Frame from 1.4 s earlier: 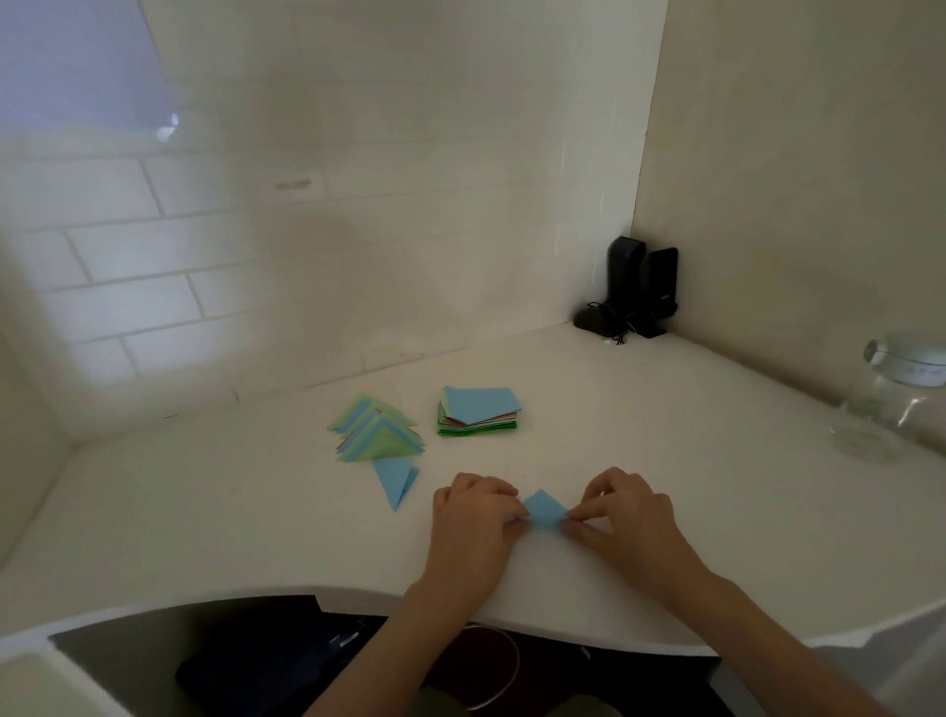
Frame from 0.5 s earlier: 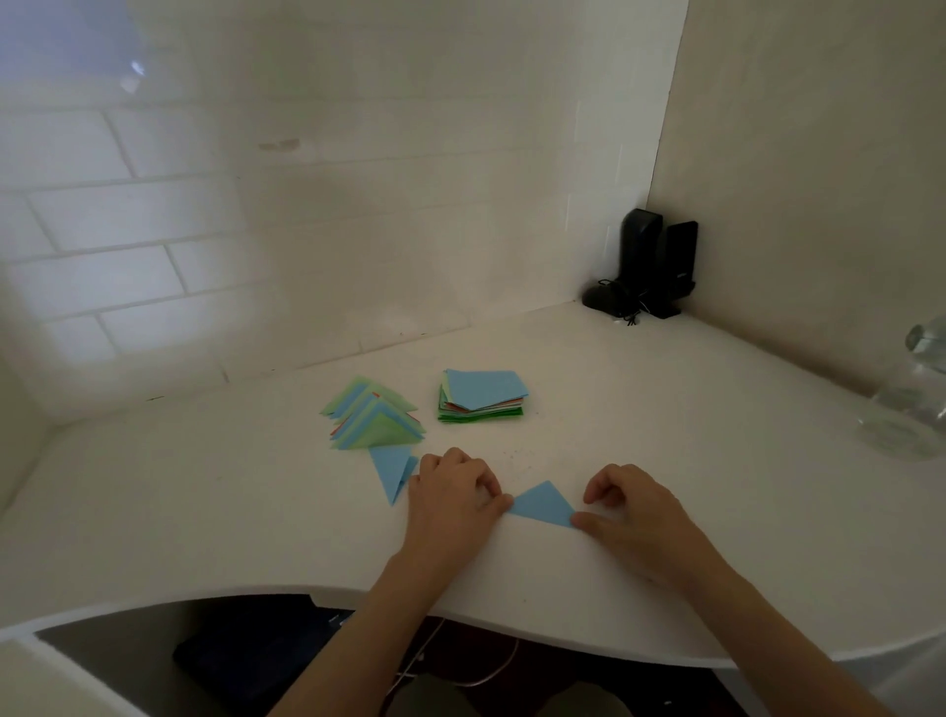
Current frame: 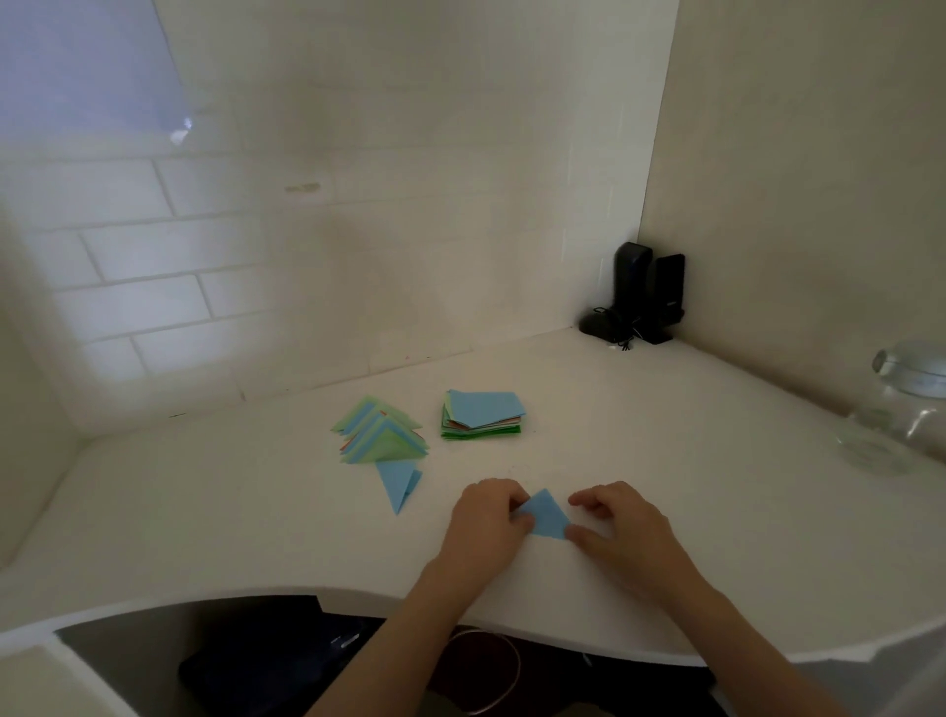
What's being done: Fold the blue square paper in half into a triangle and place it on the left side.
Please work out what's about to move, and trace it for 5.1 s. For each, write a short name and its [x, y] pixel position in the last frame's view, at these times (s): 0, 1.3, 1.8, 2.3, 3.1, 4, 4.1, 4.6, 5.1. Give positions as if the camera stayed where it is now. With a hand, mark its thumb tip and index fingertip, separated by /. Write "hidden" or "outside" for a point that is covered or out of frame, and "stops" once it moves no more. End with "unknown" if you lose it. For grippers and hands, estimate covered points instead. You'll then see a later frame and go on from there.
small blue folded paper triangle: [544, 514] [451, 498] [395, 468] [385, 456] [391, 476] stops
blue folded paper triangle: [399, 482] [395, 465] [386, 451] hidden hidden hidden hidden [379, 458] [379, 458]
blue paper sheet: [485, 407] [485, 407] [485, 407] [485, 407] [485, 407] [501, 400] [523, 407] [558, 489] [560, 487]
left hand: [531, 508]/[526, 500] [384, 456]/[385, 453] [378, 449]/[372, 436] [375, 449]/[375, 443] [367, 428]/[368, 428] [444, 423]/[446, 424] [456, 428]/[460, 419] [554, 522]/[547, 519] [561, 515]/[549, 516]
right hand: [563, 527]/[565, 501] [474, 502]/[481, 512] [414, 478]/[426, 466] [400, 462]/[414, 446] [450, 429]/[457, 410] [499, 414]/[506, 409] [525, 425]/[532, 419] [555, 523]/[560, 527] [565, 515]/[573, 525]

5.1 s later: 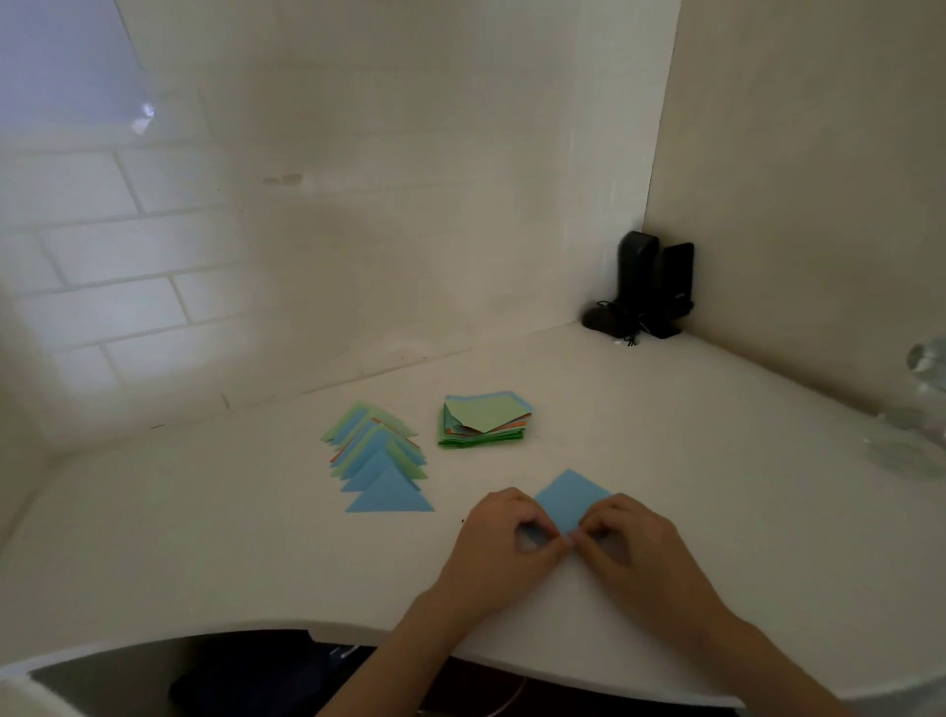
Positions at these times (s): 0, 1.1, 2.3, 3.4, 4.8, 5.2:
blue paper sheet: [569, 503] [564, 521] [574, 528] [550, 531] [551, 538] [547, 540]
left hand: [571, 535]/[558, 534] [535, 554]/[556, 535] [549, 539]/[522, 540] [510, 543]/[526, 531] [532, 521]/[527, 500] [530, 529]/[533, 514]
right hand: [576, 535]/[584, 544] [580, 550]/[573, 547] [581, 558]/[593, 523] [567, 549]/[558, 533] [584, 550]/[594, 541] [596, 551]/[607, 550]

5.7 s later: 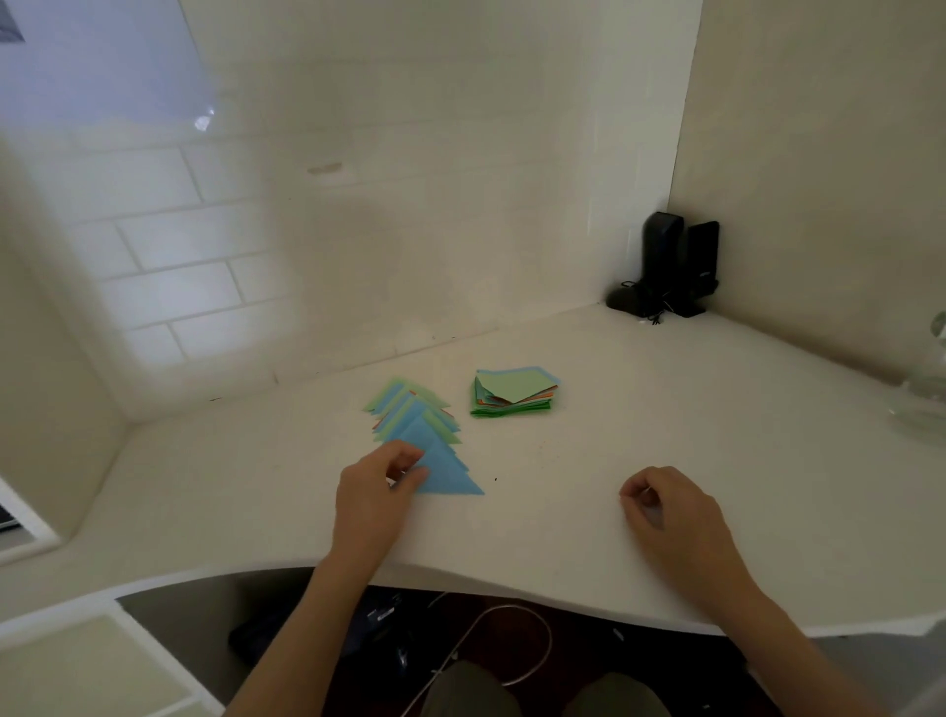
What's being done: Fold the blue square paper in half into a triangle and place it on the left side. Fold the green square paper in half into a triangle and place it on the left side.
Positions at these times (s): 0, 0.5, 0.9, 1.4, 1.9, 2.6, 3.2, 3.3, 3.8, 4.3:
light green paper sheet: [516, 384] [516, 384] [516, 384] [513, 386] [618, 458] [626, 478] [622, 479] [623, 483] [620, 482] [611, 493]
left hand: [423, 469]/[426, 458] [428, 460]/[426, 443] [500, 477]/[501, 477] [495, 483]/[496, 482] [542, 483]/[540, 467] [612, 495]/[600, 498] [610, 497]/[602, 496] [607, 498]/[602, 495] [593, 512]/[611, 481] [593, 511]/[599, 507]
right hand: [627, 505]/[626, 500] [598, 481]/[596, 471] [504, 403]/[511, 383] [505, 387]/[511, 388] [600, 469]/[613, 466] [625, 506]/[634, 510] [622, 509]/[631, 492] [628, 510]/[632, 493] [620, 503]/[625, 498] [625, 512]/[628, 504]

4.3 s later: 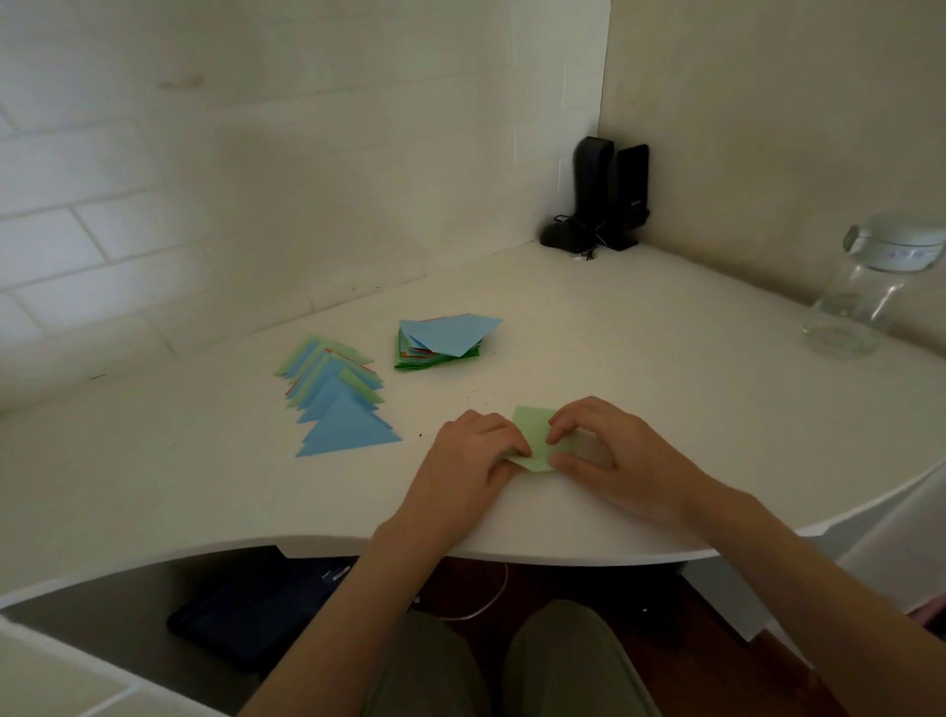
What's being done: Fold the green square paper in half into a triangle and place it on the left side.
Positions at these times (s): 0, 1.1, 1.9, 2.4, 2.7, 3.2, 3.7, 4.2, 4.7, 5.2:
light green paper sheet: [540, 438] [544, 432] [551, 437] [517, 433] [515, 432] [511, 434] [511, 437] [519, 435] [420, 434] [348, 444]
left hand: [519, 458]/[527, 453] [528, 435]/[501, 433] [566, 455]/[538, 451] [495, 448]/[499, 453] [495, 434]/[485, 434] [502, 420]/[478, 421] [474, 437]/[473, 424] [508, 429]/[484, 406] [401, 427]/[398, 427] [333, 444]/[319, 443]
right hand: [551, 456]/[554, 448] [547, 456]/[564, 429] [597, 443]/[566, 427] [535, 447]/[535, 437] [533, 435]/[536, 437] [520, 428]/[546, 433] [547, 436]/[554, 430] [551, 440]/[543, 429] [433, 431]/[454, 444] [366, 440]/[389, 441]

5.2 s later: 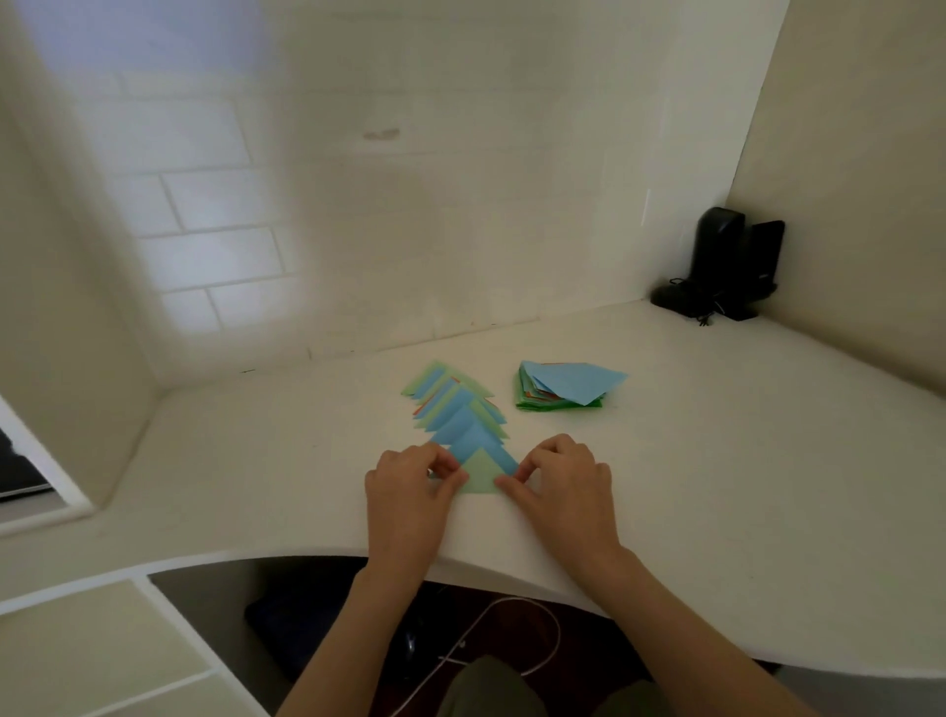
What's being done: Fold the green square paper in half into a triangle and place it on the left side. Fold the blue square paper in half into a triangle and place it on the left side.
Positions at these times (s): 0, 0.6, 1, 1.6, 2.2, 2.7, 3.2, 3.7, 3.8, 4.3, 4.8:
blue paper sheet: [579, 381] [578, 381] [592, 384] [699, 480] [696, 475] [706, 482] [720, 503] [718, 503] [720, 500] [722, 507] [749, 519]
left hand: [467, 472]/[459, 469] [481, 481]/[473, 474] [525, 493]/[514, 485] [683, 521]/[667, 517] [681, 504]/[668, 497] [652, 518]/[671, 492] [692, 520]/[689, 522] [695, 510]/[653, 502] [710, 515]/[653, 509] [660, 497]/[665, 498] [730, 551]/[713, 542]
right hand: [498, 474]/[519, 479] [577, 409]/[585, 385] [607, 410]/[609, 405] [689, 517]/[686, 524] [674, 514]/[691, 488] [682, 522]/[694, 513] [727, 536]/[732, 523] [712, 534]/[739, 550] [708, 533]/[744, 553] [727, 541]/[712, 492] [746, 534]/[726, 513]

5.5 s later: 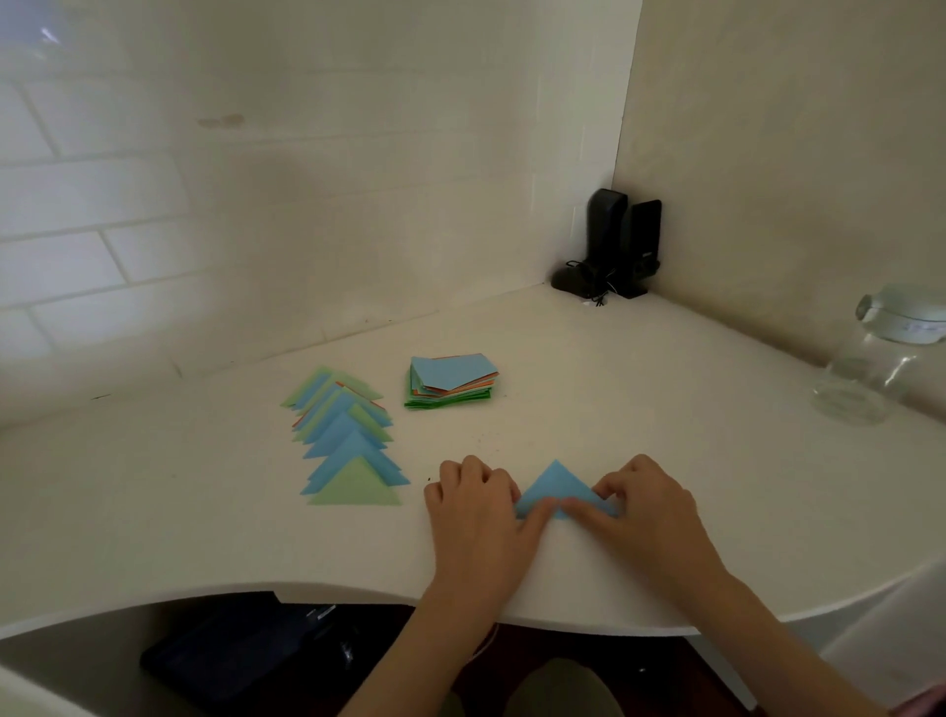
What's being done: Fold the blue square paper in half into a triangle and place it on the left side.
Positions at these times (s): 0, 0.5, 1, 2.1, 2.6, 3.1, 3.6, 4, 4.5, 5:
blue paper sheet: [559, 491] [556, 499] [565, 506] [367, 490] stops
stack of colored paper squares: [451, 381] [451, 381] [451, 381] [451, 381] [451, 383] [532, 396] [556, 401] [682, 420] [702, 424] [702, 424]
blue paper sheet: [454, 370] [454, 370] [454, 370] [454, 370] [452, 370] [534, 385] [559, 389] [682, 413] [709, 410] [697, 408]
left hand: [551, 492]/[515, 510] [520, 489]/[512, 479] [544, 491]/[536, 472] [403, 372]/[400, 351] [435, 364]/[419, 346] [513, 383]/[496, 366] [539, 381]/[512, 367] [667, 424]/[633, 396] [634, 412]/[623, 395] [618, 438]/[622, 425]
right hand: [561, 494]/[589, 505] [596, 508]/[606, 498] [599, 510]/[603, 499] [478, 420]/[500, 374] [456, 402]/[478, 361] [545, 407]/[562, 376] [562, 422]/[586, 377] [696, 447]/[716, 403] [688, 427]/[680, 420] [679, 428]/[688, 424]

